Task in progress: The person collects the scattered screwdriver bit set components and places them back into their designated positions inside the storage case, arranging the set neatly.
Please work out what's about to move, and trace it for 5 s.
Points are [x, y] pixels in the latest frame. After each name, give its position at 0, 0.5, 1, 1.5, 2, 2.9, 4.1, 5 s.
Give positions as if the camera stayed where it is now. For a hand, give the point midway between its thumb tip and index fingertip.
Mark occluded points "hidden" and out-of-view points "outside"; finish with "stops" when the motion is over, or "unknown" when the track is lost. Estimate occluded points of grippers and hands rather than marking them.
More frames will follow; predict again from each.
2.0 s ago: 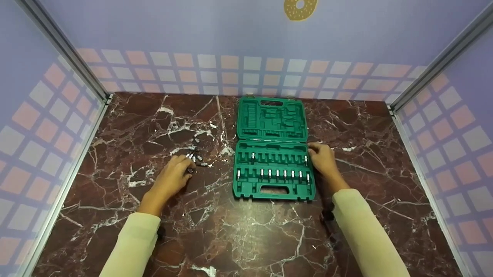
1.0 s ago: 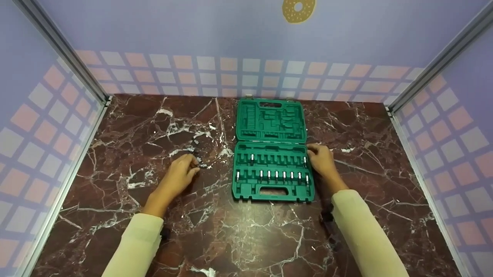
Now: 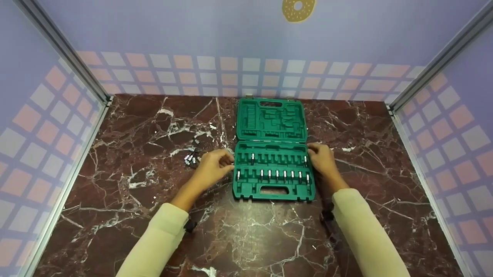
silver socket with black bit: [231, 164] [247, 167] [255, 170] [255, 171] stops
left hand: [232, 161] [246, 165] [254, 167] [256, 167] [254, 165] [253, 164] [189, 155] [182, 158]

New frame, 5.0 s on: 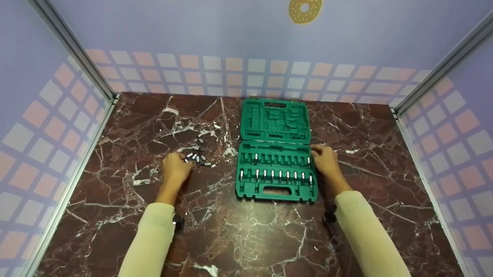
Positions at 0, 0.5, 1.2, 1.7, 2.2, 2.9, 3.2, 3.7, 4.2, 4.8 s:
silver socket with black bit: [186, 160] [186, 160] [212, 156] [235, 164] [248, 167] [249, 173] stops
left hand: [186, 157] [185, 157] [211, 153] [235, 162] [248, 166] [249, 165] [249, 165] [248, 165] [244, 161] [220, 159]

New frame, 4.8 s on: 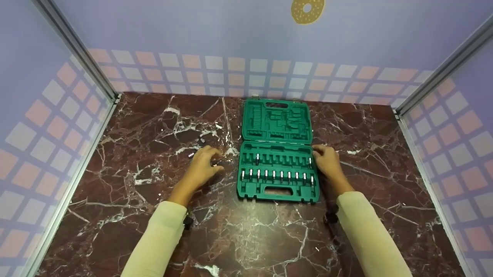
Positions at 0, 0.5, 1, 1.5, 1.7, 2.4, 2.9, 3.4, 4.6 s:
silver socket with black bit: [208, 164] [208, 164] [209, 164] [217, 160] [227, 158] [267, 158] [289, 154] [304, 156] [304, 162]
left hand: [221, 159] [211, 162] [209, 161] [216, 157] [226, 155] [265, 155] [289, 153] [302, 154] [302, 151]

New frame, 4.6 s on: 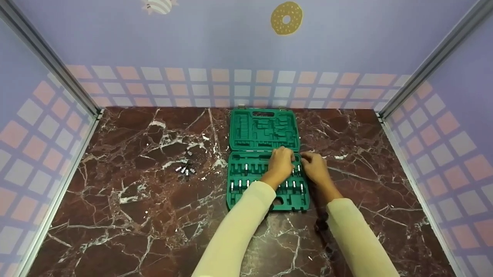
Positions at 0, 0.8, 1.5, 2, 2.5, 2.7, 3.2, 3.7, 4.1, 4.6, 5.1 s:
silver socket with black bit: [178, 168] [178, 168] [178, 168] [178, 168] [178, 168] [178, 168] [177, 168] [176, 167] [181, 164] [208, 162] [237, 162]
left hand: [291, 159] [279, 158] [235, 163] [199, 165] [176, 165] [175, 166] [176, 165] [175, 164] [180, 161] [205, 158] [236, 158]

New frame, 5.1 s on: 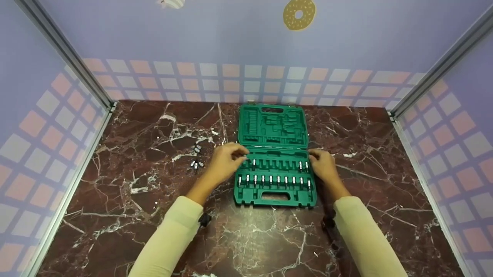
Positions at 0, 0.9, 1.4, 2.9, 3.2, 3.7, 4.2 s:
silver socket with black bit: [245, 156] [288, 158] [294, 163] stops
left hand: [245, 153] [286, 156] [294, 158] [284, 154] [268, 156] [232, 155] [202, 155]

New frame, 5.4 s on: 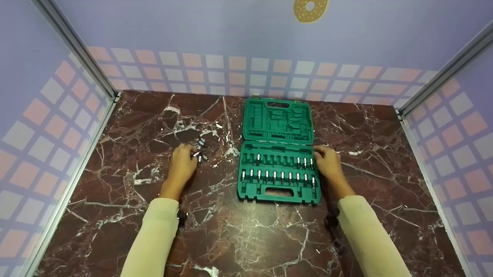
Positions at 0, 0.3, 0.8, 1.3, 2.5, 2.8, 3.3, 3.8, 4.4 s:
silver socket with black bit: [196, 154] [194, 152] [198, 146] [215, 143] [273, 147] [283, 150] [293, 156] [292, 158] [293, 161]
left hand: [193, 151] [191, 149] [196, 143] [214, 140] [273, 145] [283, 148] [291, 153] stops

